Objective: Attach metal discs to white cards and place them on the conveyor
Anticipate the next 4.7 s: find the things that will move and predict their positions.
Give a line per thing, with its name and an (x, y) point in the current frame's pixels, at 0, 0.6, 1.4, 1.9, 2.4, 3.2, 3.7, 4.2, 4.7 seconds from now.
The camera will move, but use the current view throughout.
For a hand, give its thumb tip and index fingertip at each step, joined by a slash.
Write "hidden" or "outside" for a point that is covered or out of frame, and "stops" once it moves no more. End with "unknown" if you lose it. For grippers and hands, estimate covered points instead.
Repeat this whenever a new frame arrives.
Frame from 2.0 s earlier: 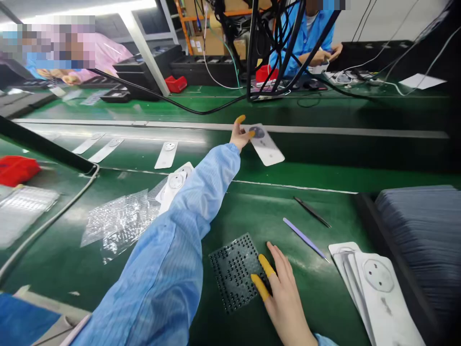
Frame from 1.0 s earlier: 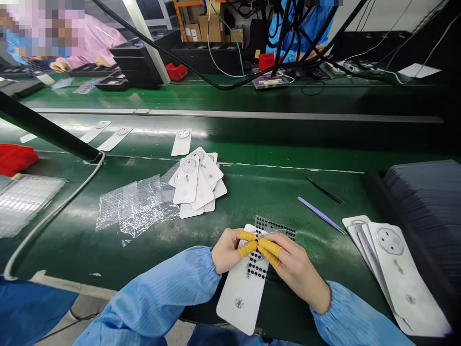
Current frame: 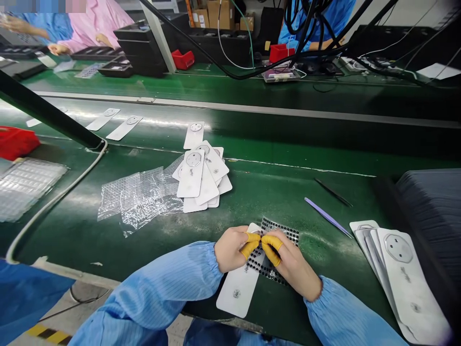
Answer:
white card with round camera plate: (240, 276) (239, 273) (237, 245) (247, 260) (248, 257) (250, 257) (240, 239) (237, 258) (240, 278)
clear sheet of small black discs: (276, 248) (273, 248) (274, 234) (274, 234) (274, 234) (274, 234) (274, 234) (278, 250) (271, 250)
left hand: (260, 245)/(264, 249) (255, 242)/(263, 242) (239, 220)/(232, 203) (250, 246)/(254, 231) (249, 246)/(255, 233) (256, 241)/(255, 235) (241, 220)/(238, 215) (250, 238)/(255, 240) (258, 254)/(261, 251)
right hand: (267, 249)/(260, 243) (266, 245)/(261, 240) (279, 241)/(278, 237) (271, 259)/(258, 252) (262, 263)/(256, 249) (264, 251)/(269, 229) (267, 246)/(274, 220) (282, 239)/(275, 230) (269, 247)/(259, 240)

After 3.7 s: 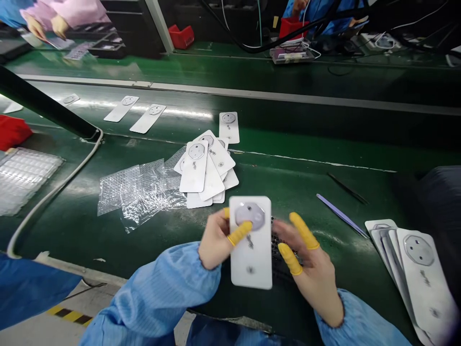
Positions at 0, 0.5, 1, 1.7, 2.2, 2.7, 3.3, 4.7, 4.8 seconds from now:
white card with round camera plate: (251, 242) (246, 259) (248, 279) (251, 284) (253, 284) (259, 258) (266, 279) (265, 281) (268, 278)
clear sheet of small black discs: (279, 258) (292, 254) (284, 254) (284, 254) (284, 255) (288, 229) stops
left hand: (253, 222)/(248, 214) (260, 239)/(266, 241) (269, 255)/(271, 251) (267, 253)/(272, 251) (266, 254)/(271, 250) (265, 248)/(266, 244) (263, 260)/(255, 273) (264, 251)/(264, 263) (264, 245)/(271, 249)
right hand: (280, 248)/(287, 221) (295, 241)/(288, 231) (281, 250)/(270, 242) (278, 254)/(270, 244) (280, 242)/(275, 237) (285, 252)/(280, 237) (271, 264)/(263, 252) (266, 270)/(259, 253) (279, 268)/(267, 241)

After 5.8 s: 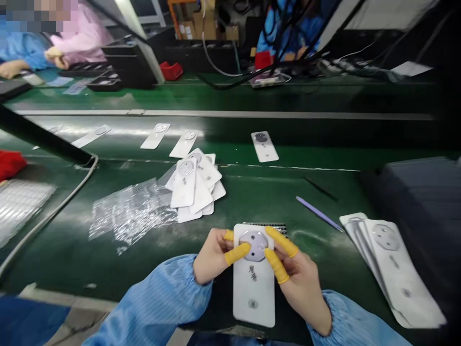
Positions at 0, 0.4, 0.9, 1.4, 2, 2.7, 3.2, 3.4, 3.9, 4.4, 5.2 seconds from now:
white card with round camera plate: (254, 274) (326, 266) (357, 266) (393, 266) stops
white card with round camera plate: (264, 146) (264, 146) (263, 152) (229, 173) (244, 274) (249, 284) (247, 263) (246, 256) (258, 269) (256, 271) (241, 256)
clear sheet of small black discs: (277, 230) (277, 230) (277, 230) (277, 251) (266, 255) (269, 243) (255, 240) (255, 240) (255, 240) (255, 240) (266, 249)
left hand: (252, 251)/(251, 256) (306, 204)/(298, 210) (278, 131)/(274, 128) (239, 152)/(236, 138) (260, 243)/(260, 247) (261, 248)/(262, 255) unknown
right hand: (265, 256)/(262, 234) (370, 254)/(363, 231) unknown

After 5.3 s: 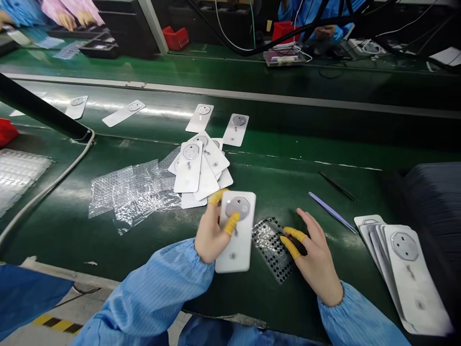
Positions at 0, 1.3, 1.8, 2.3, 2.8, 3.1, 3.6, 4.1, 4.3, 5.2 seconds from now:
white card with round camera plate: (235, 232) (255, 276) (249, 257) (249, 267) (254, 270) (250, 271) (245, 265) (250, 265) (250, 268) (282, 296)
clear sheet of small black discs: (276, 248) (272, 229) (275, 217) stops
left hand: (241, 216)/(233, 195) (260, 246)/(263, 247) (253, 247)/(253, 233) (255, 256)/(247, 264) (257, 250)/(254, 251) (258, 237)/(260, 230) (257, 236)/(251, 236) (263, 239)/(259, 243) (262, 237)/(258, 248) (292, 261)/(277, 262)
right hand: (288, 237)/(286, 227) (273, 241)/(267, 239) (278, 249)/(267, 237) (274, 257)/(256, 247) (265, 261)/(252, 244) (271, 263)/(255, 238) (269, 244)/(268, 222) (271, 244)/(270, 224) (271, 245)/(270, 226) (301, 258)/(296, 233)

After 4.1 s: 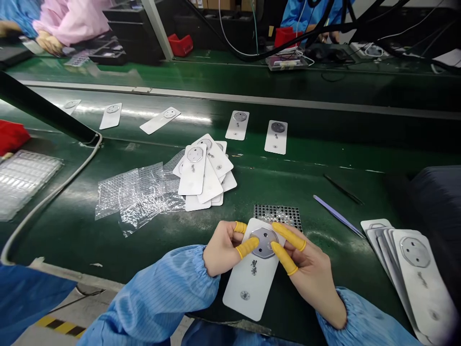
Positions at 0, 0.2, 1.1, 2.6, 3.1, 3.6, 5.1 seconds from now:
white card with round camera plate: (254, 269) (254, 272) (288, 301) hidden hidden hidden hidden
white card with round camera plate: (276, 136) (276, 136) (276, 136) hidden (249, 244) (257, 250) (272, 264)
clear sheet of small black discs: (279, 218) (279, 218) (279, 218) (288, 236) (288, 253) (292, 247) (290, 226)
left hand: (268, 242)/(264, 246) (267, 241)/(262, 252) (298, 266)/(282, 266) unknown
right hand: (276, 247)/(275, 228) (275, 248)/(274, 229) (307, 263)/(301, 237) (306, 244)/(300, 232) (306, 248)/(296, 234) (284, 250)/(274, 244) (279, 264)/(268, 247)

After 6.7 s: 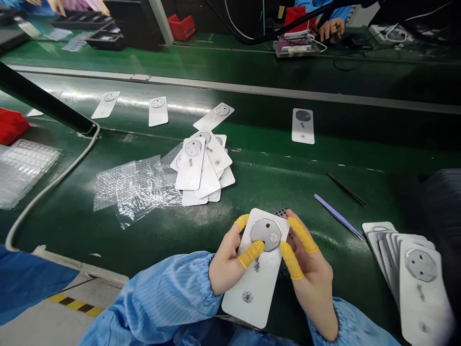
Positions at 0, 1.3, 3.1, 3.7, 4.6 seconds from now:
white card with round camera plate: (256, 267) (256, 261) (230, 242) (247, 274) (244, 272)
left hand: (268, 242)/(261, 220) (271, 249)/(267, 235) (234, 233)/(229, 199) (255, 263)/(258, 257) (249, 263)/(241, 275)
right hand: (284, 248)/(291, 222) (278, 248)/(286, 223) (288, 246)/(283, 240) (273, 261)/(258, 249) (256, 276)/(251, 244)

